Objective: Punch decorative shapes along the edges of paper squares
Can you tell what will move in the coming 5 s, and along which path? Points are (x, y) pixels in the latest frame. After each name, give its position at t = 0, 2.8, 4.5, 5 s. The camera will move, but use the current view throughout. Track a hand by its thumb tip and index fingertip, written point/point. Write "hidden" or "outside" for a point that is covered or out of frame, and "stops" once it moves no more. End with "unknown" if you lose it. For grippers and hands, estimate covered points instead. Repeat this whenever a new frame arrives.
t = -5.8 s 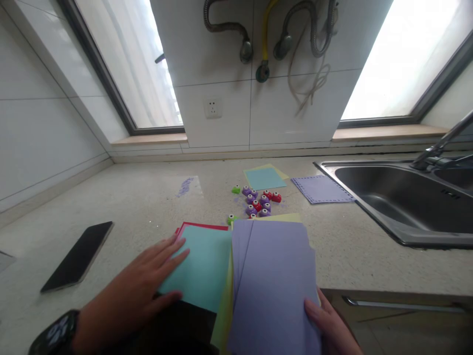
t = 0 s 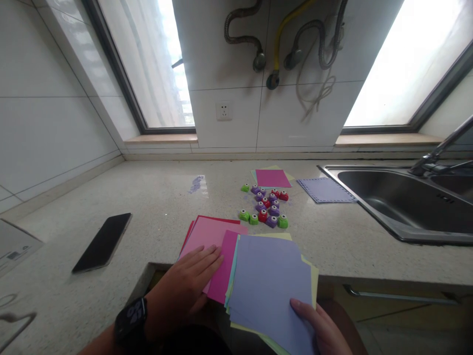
light pink paper square: (209, 235) (278, 177) (274, 180) (274, 180)
left hand: (199, 284)/(226, 260) (271, 169)/(262, 173) (198, 298)/(224, 254) (192, 288)/(215, 254)

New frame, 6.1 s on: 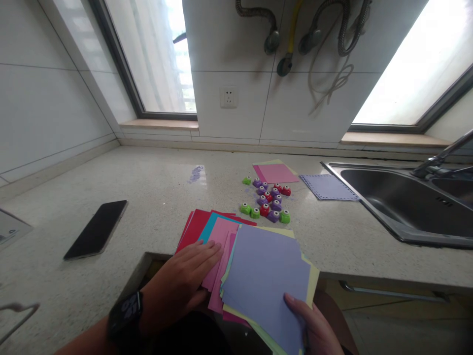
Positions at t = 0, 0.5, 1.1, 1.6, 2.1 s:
stack of colored paper squares: (253, 273) (258, 274) (263, 272) (265, 274) (258, 274)
left hand: (194, 283)/(225, 255) (200, 278)/(222, 255) (203, 277)/(215, 259) (199, 277)/(217, 259) (201, 282)/(222, 266)
right hand: (287, 291)/(276, 279) (292, 287)/(278, 277) (294, 288)/(272, 278) (294, 287)/(289, 278) (283, 289)/(281, 275)

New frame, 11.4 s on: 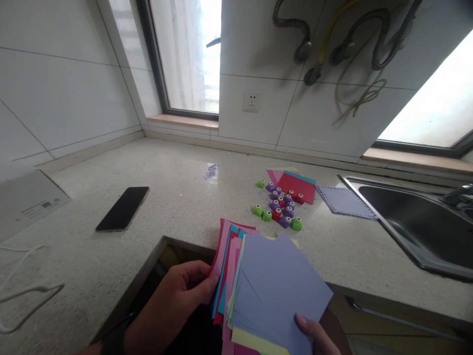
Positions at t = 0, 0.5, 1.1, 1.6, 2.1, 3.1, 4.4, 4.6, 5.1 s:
stack of colored paper squares: (270, 288) (262, 289) (245, 206) (241, 203) (245, 205) (248, 205) (243, 206) stops
left hand: (224, 277)/(227, 282) (225, 275)/(233, 257) (220, 217)/(214, 196) (224, 209)/(218, 191) (232, 213)/(221, 189) (235, 216)/(219, 188) (231, 213)/(219, 184) (227, 212)/(222, 196) (224, 214)/(222, 203)

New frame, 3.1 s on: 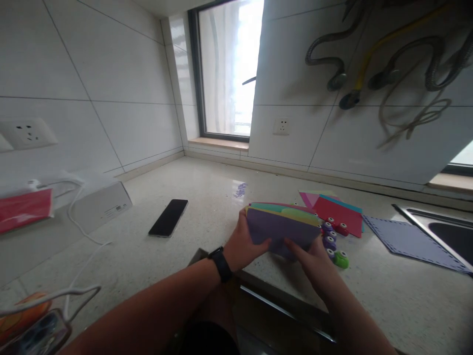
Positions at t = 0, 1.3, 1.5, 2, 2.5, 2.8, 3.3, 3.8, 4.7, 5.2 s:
stack of colored paper squares: (282, 229) (279, 230) (278, 230) (277, 232) (277, 240) (281, 248) (284, 240) (284, 243) (277, 236) (276, 229)
left hand: (270, 240)/(253, 209) (265, 235)/(255, 205) (261, 234)/(257, 218) (259, 235)/(257, 224) (263, 251)/(258, 214) (264, 254)/(260, 216) (261, 261)/(261, 220) (258, 263)/(262, 223) (262, 233)/(251, 202) (264, 229)/(247, 196)
right hand: (286, 235)/(296, 217) (288, 236)/(314, 212) (290, 240)/(318, 216) (286, 245)/(281, 243) (296, 263)/(298, 264) (300, 287)/(304, 276) (306, 265)/(307, 261) (307, 263)/(309, 260) (295, 229)/(302, 214) (292, 231)/(308, 213)

